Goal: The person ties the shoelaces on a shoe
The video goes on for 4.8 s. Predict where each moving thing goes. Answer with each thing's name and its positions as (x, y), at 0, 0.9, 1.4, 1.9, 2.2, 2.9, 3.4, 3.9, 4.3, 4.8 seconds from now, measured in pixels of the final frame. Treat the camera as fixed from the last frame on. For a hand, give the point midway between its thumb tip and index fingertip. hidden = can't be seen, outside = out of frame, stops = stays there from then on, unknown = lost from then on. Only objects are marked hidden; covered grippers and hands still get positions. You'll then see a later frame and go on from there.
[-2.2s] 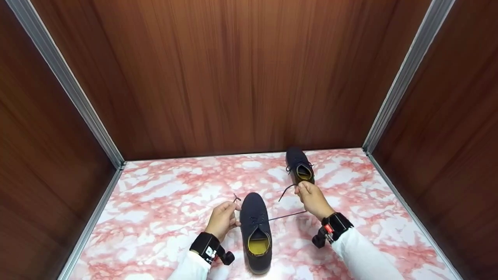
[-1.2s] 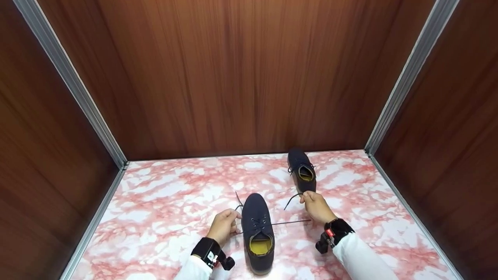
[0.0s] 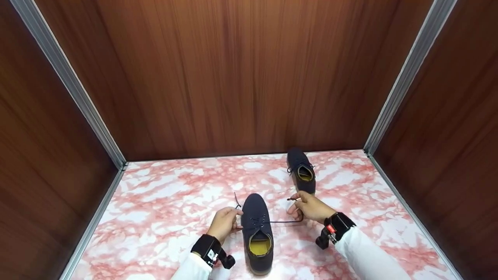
dark shoelace: (261, 223) (261, 222) (260, 222) (260, 220) (258, 218) (256, 218) stops
left hand: (245, 210) (243, 215) (244, 215) (248, 216) (248, 217) (245, 213) (243, 210) (243, 212) (234, 210) (238, 206)
right hand: (297, 199) (295, 194) (289, 187) (268, 182) (257, 185) (262, 211) (255, 226) (258, 225) stops

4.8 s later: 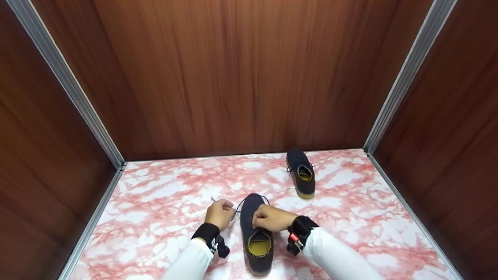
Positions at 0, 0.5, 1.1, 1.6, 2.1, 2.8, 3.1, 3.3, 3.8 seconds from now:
left hand: (238, 206) (240, 203) (235, 206) (240, 219) (263, 233) (248, 212) (251, 213) (253, 215) (252, 219)
right hand: (259, 223) (259, 223) (262, 211) (267, 207) stops

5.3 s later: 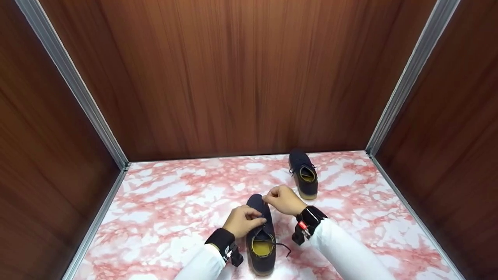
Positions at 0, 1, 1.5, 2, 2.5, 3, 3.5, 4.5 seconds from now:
right hand: (270, 199) (271, 211) (267, 234) (268, 237) (276, 232) (280, 226) (277, 221) (268, 217)

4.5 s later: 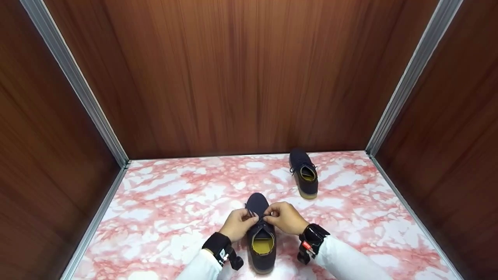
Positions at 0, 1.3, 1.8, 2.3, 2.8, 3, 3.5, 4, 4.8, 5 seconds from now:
left hand: (262, 217) (261, 219) (263, 220) (264, 220) (252, 215) (253, 211) (260, 213) (262, 218) stops

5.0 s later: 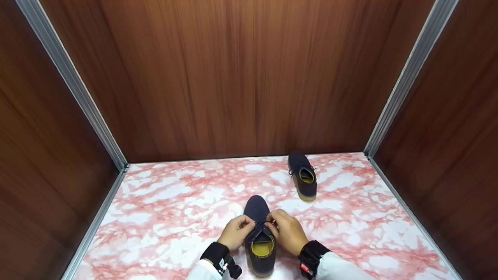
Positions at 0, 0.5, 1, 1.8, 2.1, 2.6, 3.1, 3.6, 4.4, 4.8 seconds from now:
left hand: (259, 222) (258, 222) (257, 221) (258, 222) (257, 221) (253, 216) (250, 211) (246, 214) (237, 219) (234, 222)
right hand: (271, 219) (271, 220) (262, 236) (260, 242) (263, 243) (271, 225) (277, 213) (282, 209) (291, 213) (295, 213)

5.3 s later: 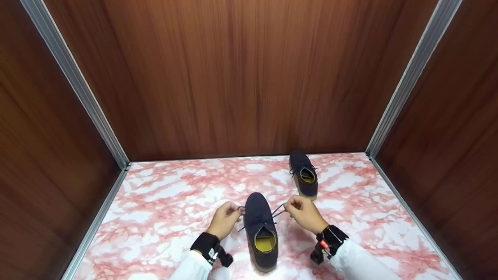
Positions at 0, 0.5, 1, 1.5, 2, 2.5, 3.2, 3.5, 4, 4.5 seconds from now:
left hand: (244, 209) (252, 198) (255, 201) (254, 203) (255, 203) (253, 204) (243, 220) (248, 227) (256, 233) (258, 227)
right hand: (289, 205) (279, 196) (281, 201) (281, 202) (282, 207) (287, 205) (292, 213) (290, 224) (278, 234) (275, 230)

